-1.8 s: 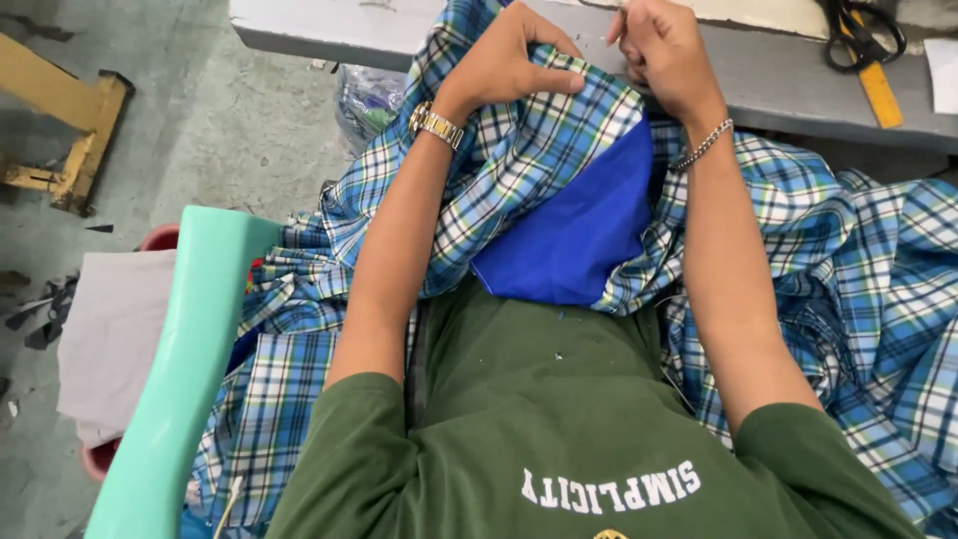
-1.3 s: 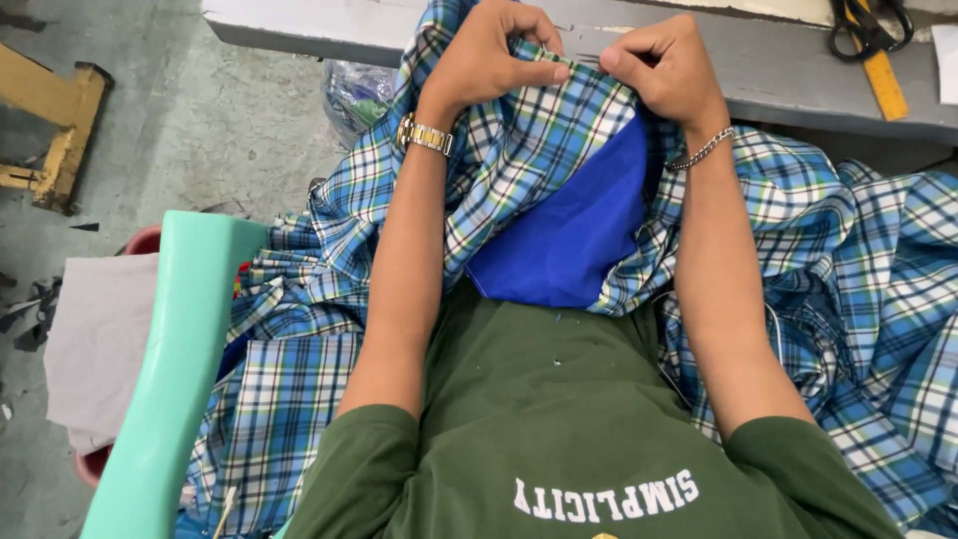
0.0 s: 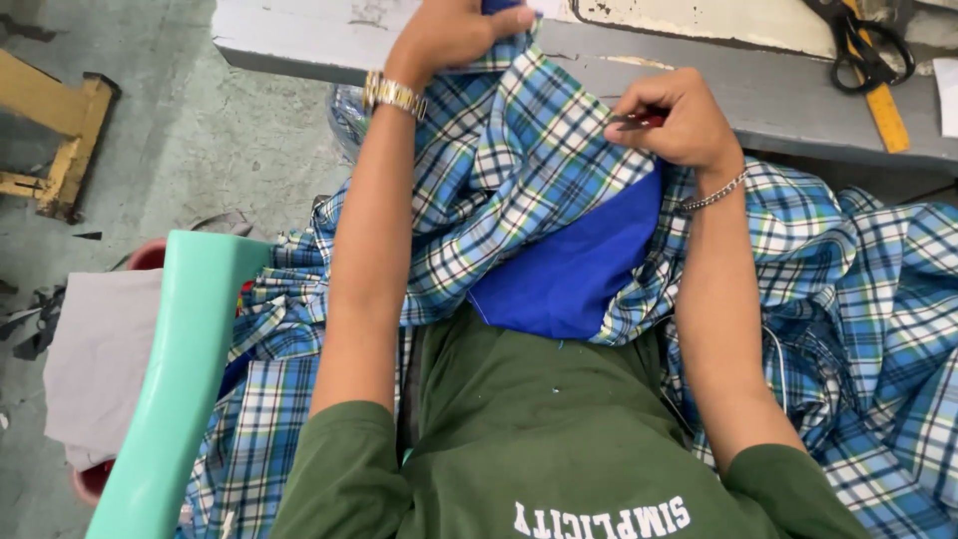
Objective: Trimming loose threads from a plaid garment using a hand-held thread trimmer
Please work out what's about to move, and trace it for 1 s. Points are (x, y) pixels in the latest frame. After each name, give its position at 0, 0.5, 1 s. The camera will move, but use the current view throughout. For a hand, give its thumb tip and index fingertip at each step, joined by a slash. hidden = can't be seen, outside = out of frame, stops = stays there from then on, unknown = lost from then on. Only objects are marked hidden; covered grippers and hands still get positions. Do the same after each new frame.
blue plaid garment with royal blue pocket lining: (542, 195) (564, 206) (531, 201)
red-handled thread trimmer: (638, 118) (667, 82) (585, 55)
right hand: (601, 132)/(626, 136) (647, 93)/(642, 95) (552, 94)/(572, 56)

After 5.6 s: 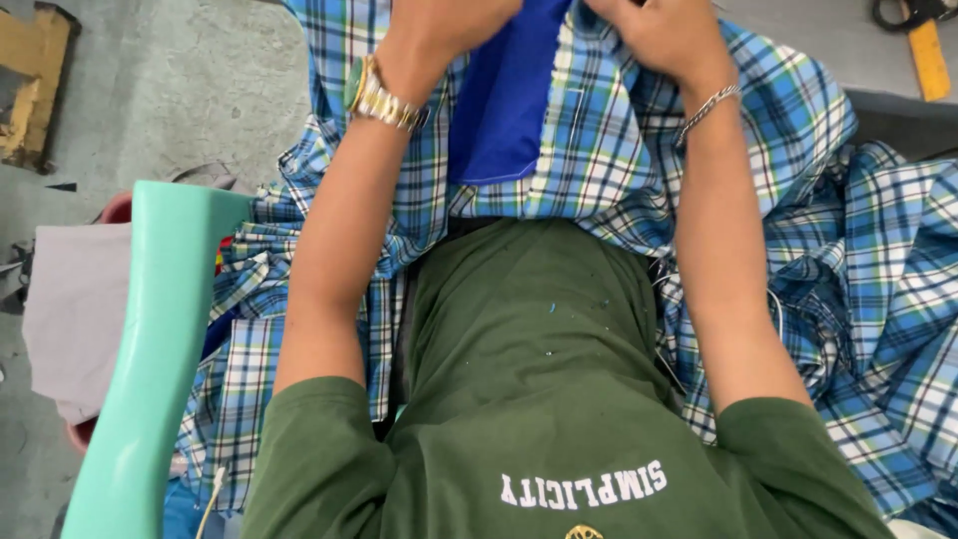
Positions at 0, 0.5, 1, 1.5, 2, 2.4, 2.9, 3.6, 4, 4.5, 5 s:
blue plaid garment with royal blue pocket lining: (561, 120) (587, 117) (575, 122) (576, 114) (580, 111) (573, 114) (571, 113) (571, 116) (571, 131) (566, 146) (565, 163)
red-handled thread trimmer: hidden hidden (622, 44) (632, 38) (628, 37) (619, 45) (621, 37) (629, 25) (636, 37) (608, 83) (614, 107)

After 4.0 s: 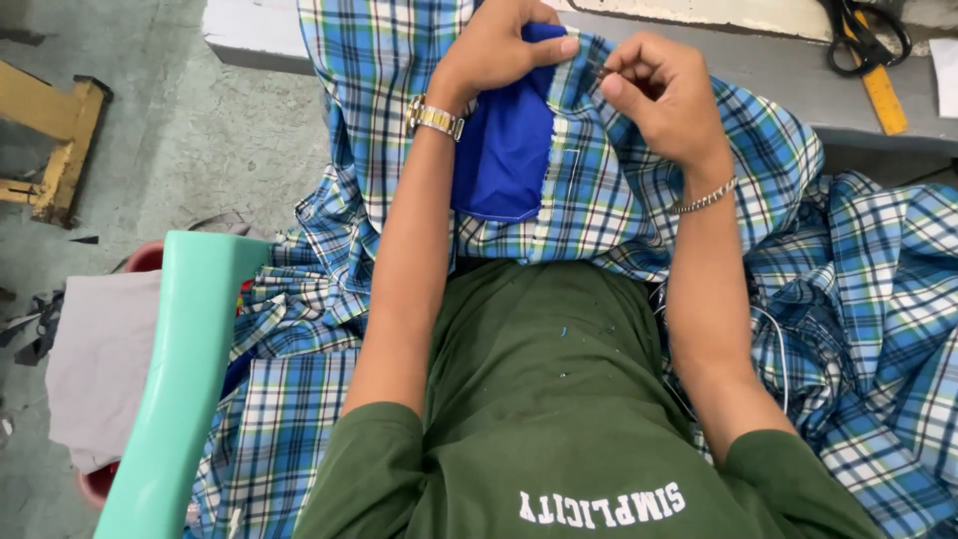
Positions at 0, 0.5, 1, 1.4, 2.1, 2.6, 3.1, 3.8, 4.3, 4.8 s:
blue plaid garment with royal blue pocket lining: (566, 162) (562, 175) (561, 191) (565, 192) (566, 200) (563, 202) (567, 191) (575, 227) (581, 229) (577, 213)
red-handled thread trimmer: (620, 78) (597, 118) (603, 139) (610, 137) (601, 151) (599, 155) (600, 155) (616, 186) (622, 191) (631, 194)
left hand: (578, 40)/(537, 45) (564, 61)/(548, 46) (578, 134)/(552, 127) (570, 139)/(577, 125) (568, 155)/(576, 141) (564, 158)/(575, 146) (589, 200)/(577, 142) (578, 201)/(568, 190) (581, 196)/(574, 197) (571, 224)/(585, 167)
right hand: (605, 79)/(607, 84) (587, 126)/(587, 126) (591, 148)/(588, 122) (586, 145)/(607, 130) (580, 151)/(600, 145) (585, 155)/(601, 151) (580, 160)/(596, 141) (587, 190)/(608, 176) (598, 188)/(617, 190) (605, 203)/(623, 183)

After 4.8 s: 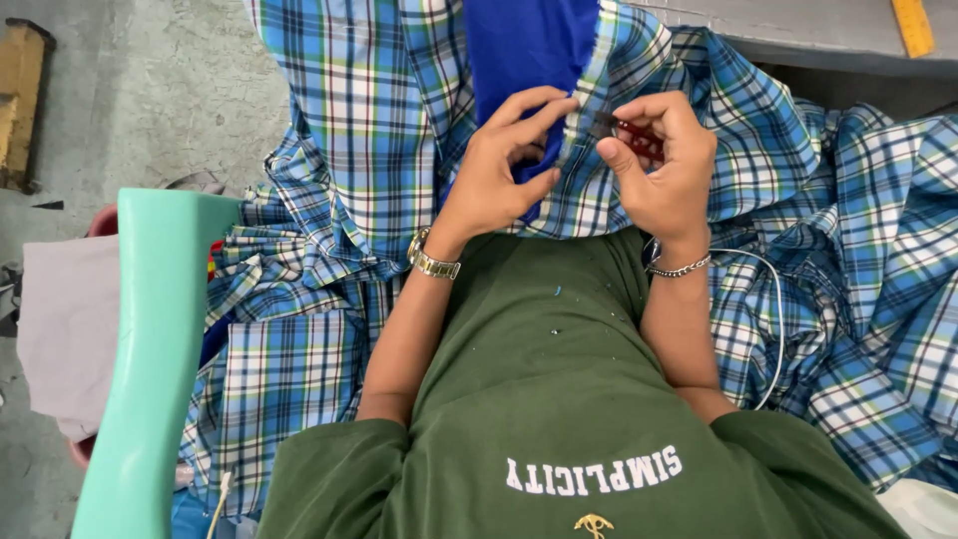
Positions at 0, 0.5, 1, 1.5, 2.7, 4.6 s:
blue plaid garment with royal blue pocket lining: (569, 157) (562, 130) (566, 125) (570, 123) (541, 108) (566, 127)
red-handled thread trimmer: (629, 133) (598, 150) (596, 153) (601, 151) (602, 60) hidden
left hand: (563, 170)/(577, 103) (559, 163)/(557, 95) (566, 167)/(561, 102) (569, 171)/(565, 103) (688, 192)/(719, 197) unknown
right hand: (600, 144)/(619, 121) (572, 161)/(594, 142) (567, 167)/(601, 150) (572, 164)/(601, 147) (600, 16)/(582, 26) (710, 12)/outside

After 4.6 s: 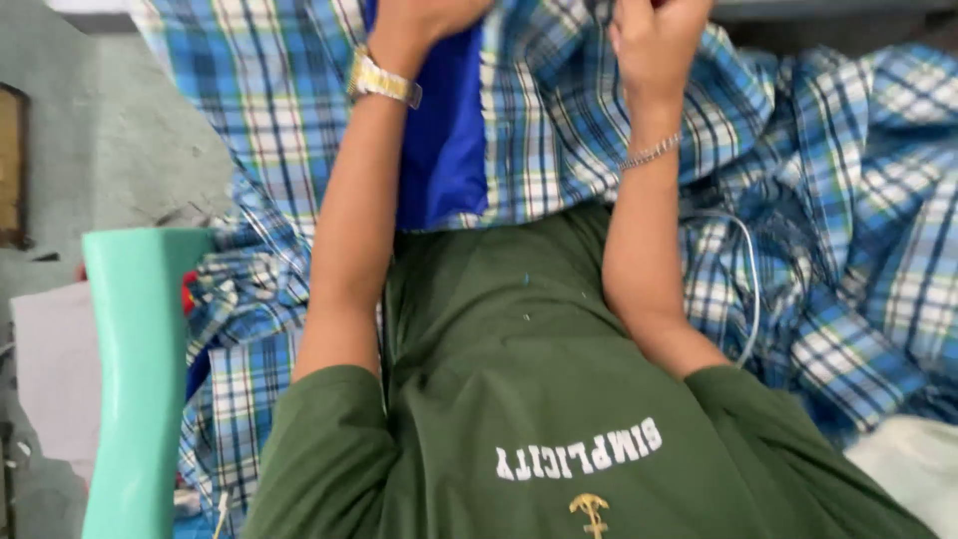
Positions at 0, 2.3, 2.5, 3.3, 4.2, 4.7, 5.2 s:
blue plaid garment with royal blue pocket lining: (509, 112) hidden hidden (473, 111) (470, 114) (461, 116) (460, 116)

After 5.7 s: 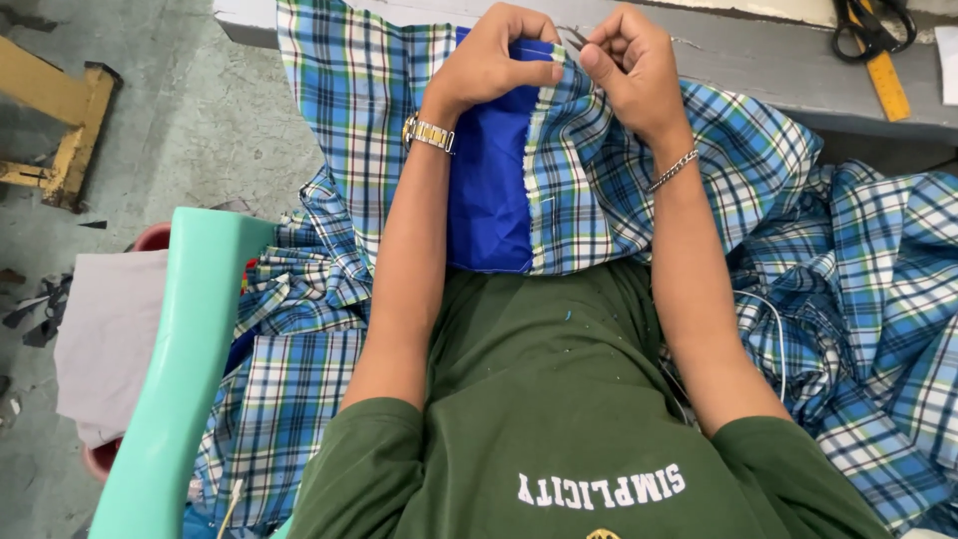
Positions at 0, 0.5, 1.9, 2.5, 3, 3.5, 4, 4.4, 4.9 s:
blue plaid garment with royal blue pocket lining: (546, 157) (550, 164) (557, 160) (557, 161) (558, 160) (544, 173) (543, 174) (588, 208) (552, 197)
red-handled thread trimmer: (593, 51) (605, 67) (619, 52) (617, 57) (611, 65) (625, 98) (677, 117) (734, 94) (575, 171)
left hand: (570, 72)/(546, 70) (570, 80)/(556, 71) (568, 78)/(557, 70) (579, 77)/(568, 71) (587, 79)/(579, 80) (570, 84)/(561, 86) (582, 98)/(534, 85) (610, 166)/(558, 159) (512, 78)/(517, 100)
right hand: (583, 56)/(592, 53) (585, 82)/(599, 67) (602, 39)/(607, 63) (580, 59)/(594, 76) (575, 74)/(581, 72) (578, 109)/(621, 123) (635, 125)/(678, 139) (666, 106)/(697, 93) (542, 178)/(560, 154)

